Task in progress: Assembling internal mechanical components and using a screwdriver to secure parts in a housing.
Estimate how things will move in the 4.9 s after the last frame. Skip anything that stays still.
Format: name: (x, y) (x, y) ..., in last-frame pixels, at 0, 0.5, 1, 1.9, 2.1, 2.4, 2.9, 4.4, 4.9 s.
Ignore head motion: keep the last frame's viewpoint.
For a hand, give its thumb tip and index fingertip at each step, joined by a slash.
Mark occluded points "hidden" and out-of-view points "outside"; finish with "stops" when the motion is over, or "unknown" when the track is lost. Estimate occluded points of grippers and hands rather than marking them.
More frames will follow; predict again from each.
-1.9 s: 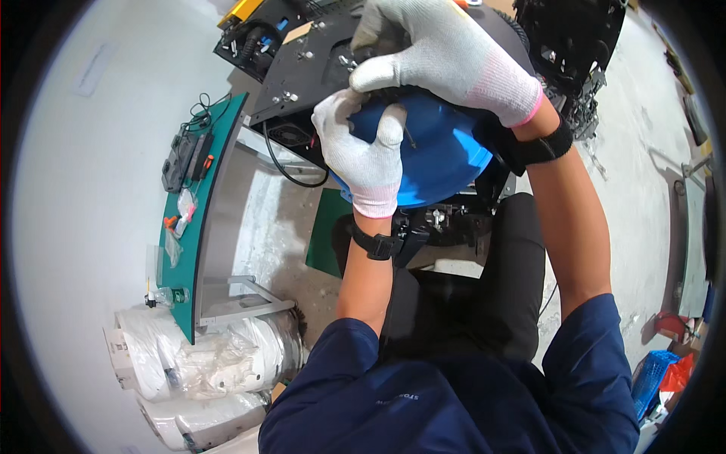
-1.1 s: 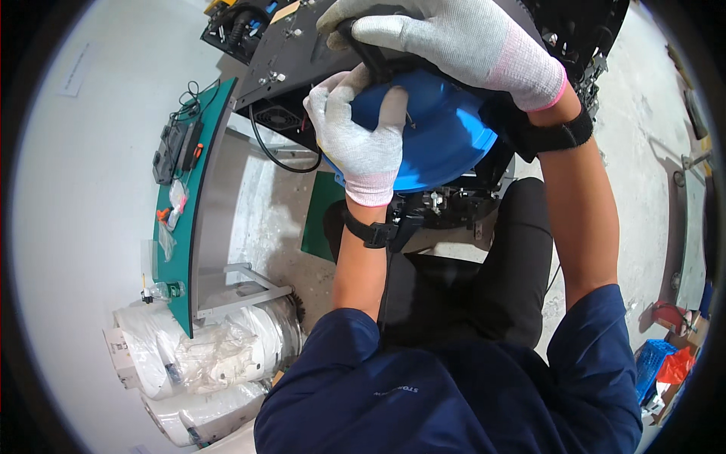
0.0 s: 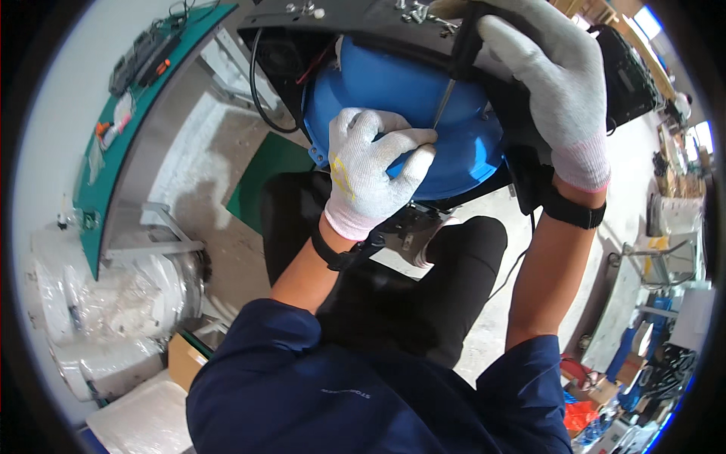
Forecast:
right hand: (480, 27)/outside (459, 32)/outside (495, 14)/outside (464, 26)/outside (484, 22)/outside (482, 24)/outside (433, 44)/outside (500, 10)/outside (504, 21)/outside

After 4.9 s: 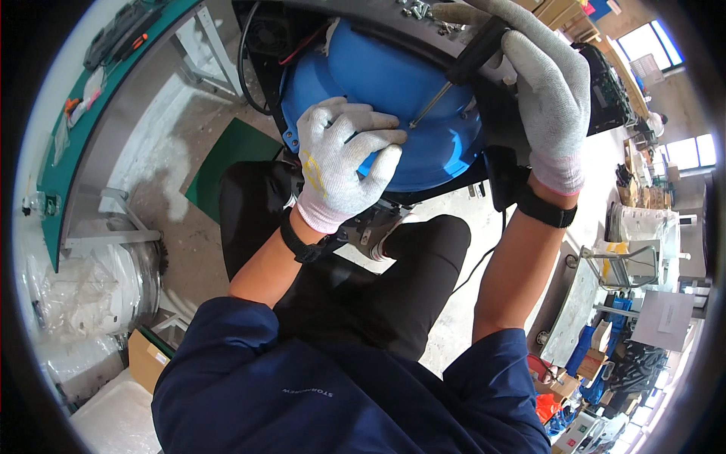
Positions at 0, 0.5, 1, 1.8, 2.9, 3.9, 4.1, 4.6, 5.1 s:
right hand: (510, 31)/outside (466, 43)/(455, 2) (442, 37)/outside (456, 35)/(451, 11) (488, 42)/(480, 11) (491, 46)/(475, 12) (501, 20)/outside (479, 46)/(475, 2) (512, 43)/outside

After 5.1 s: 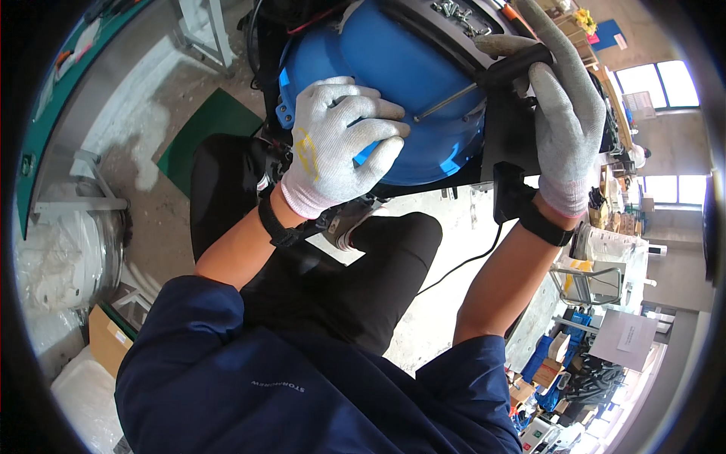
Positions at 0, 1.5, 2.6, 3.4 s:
right hand: (547, 64)/(523, 4) (526, 60)/(509, 31) (520, 67)/(518, 19) (520, 58)/(510, 10)

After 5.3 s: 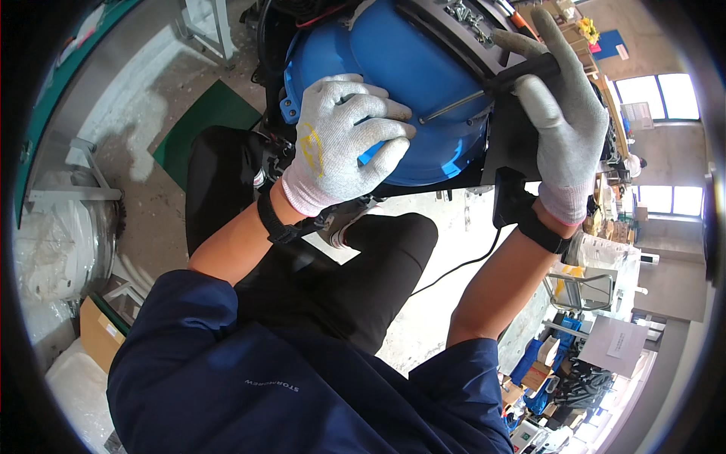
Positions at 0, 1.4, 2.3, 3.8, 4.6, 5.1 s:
right hand: (526, 64)/(537, 12) (518, 85)/(525, 33) (544, 75)/(528, 21) (529, 68)/(528, 26) (537, 66)/(533, 35) (545, 75)/(536, 36)

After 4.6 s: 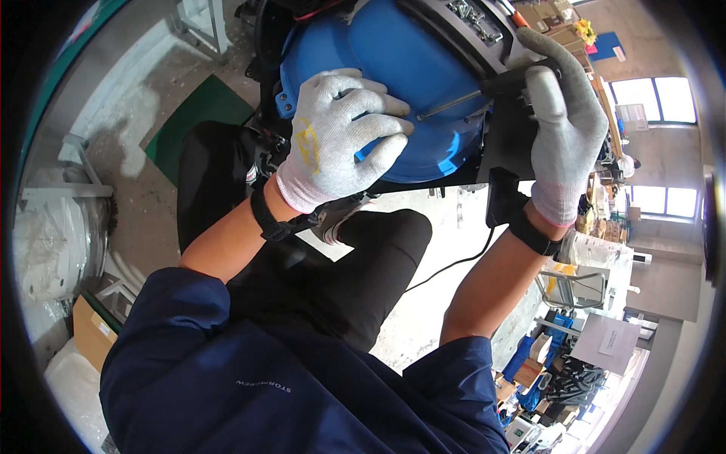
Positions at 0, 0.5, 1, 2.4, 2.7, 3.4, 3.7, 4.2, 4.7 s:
right hand: (539, 66)/(536, 36) (547, 75)/(539, 36) (560, 70)/(535, 32) (547, 65)/(528, 29) (526, 64)/(525, 37) (526, 62)/(524, 53) (515, 69)/(527, 63) (546, 62)/(528, 31) (522, 61)/(529, 57)

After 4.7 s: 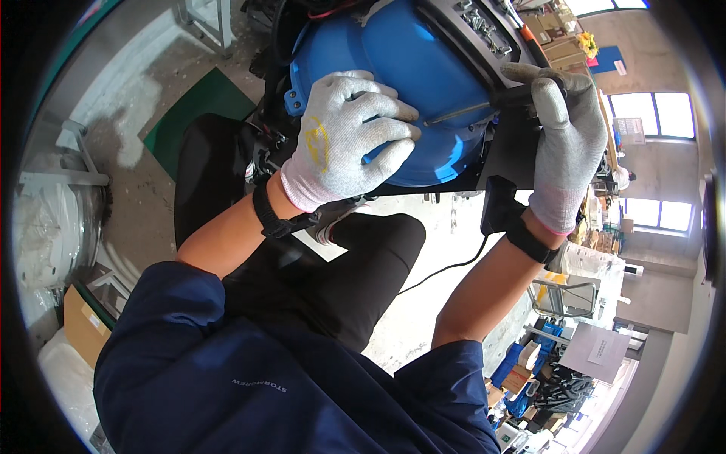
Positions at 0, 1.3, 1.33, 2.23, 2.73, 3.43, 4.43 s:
black-handled screwdriver: (491, 103) (428, 191) (417, 187) (415, 195) (424, 195) (423, 192) (428, 206)
small silver screw: hidden hidden hidden hidden hidden outside (371, 73)
left hand: (401, 137)/(405, 135) (359, 88)/(393, 87) (359, 83)/(394, 81) (443, 2)/outside (438, 1)/outside outside (349, 66)/(367, 58)
right hand: (531, 76)/(537, 71) (404, 196)/(431, 189) (390, 196)/(419, 186) (394, 207)/(417, 191) (405, 206)/(423, 188) (411, 193)/(428, 187) (468, 197)/(453, 186)

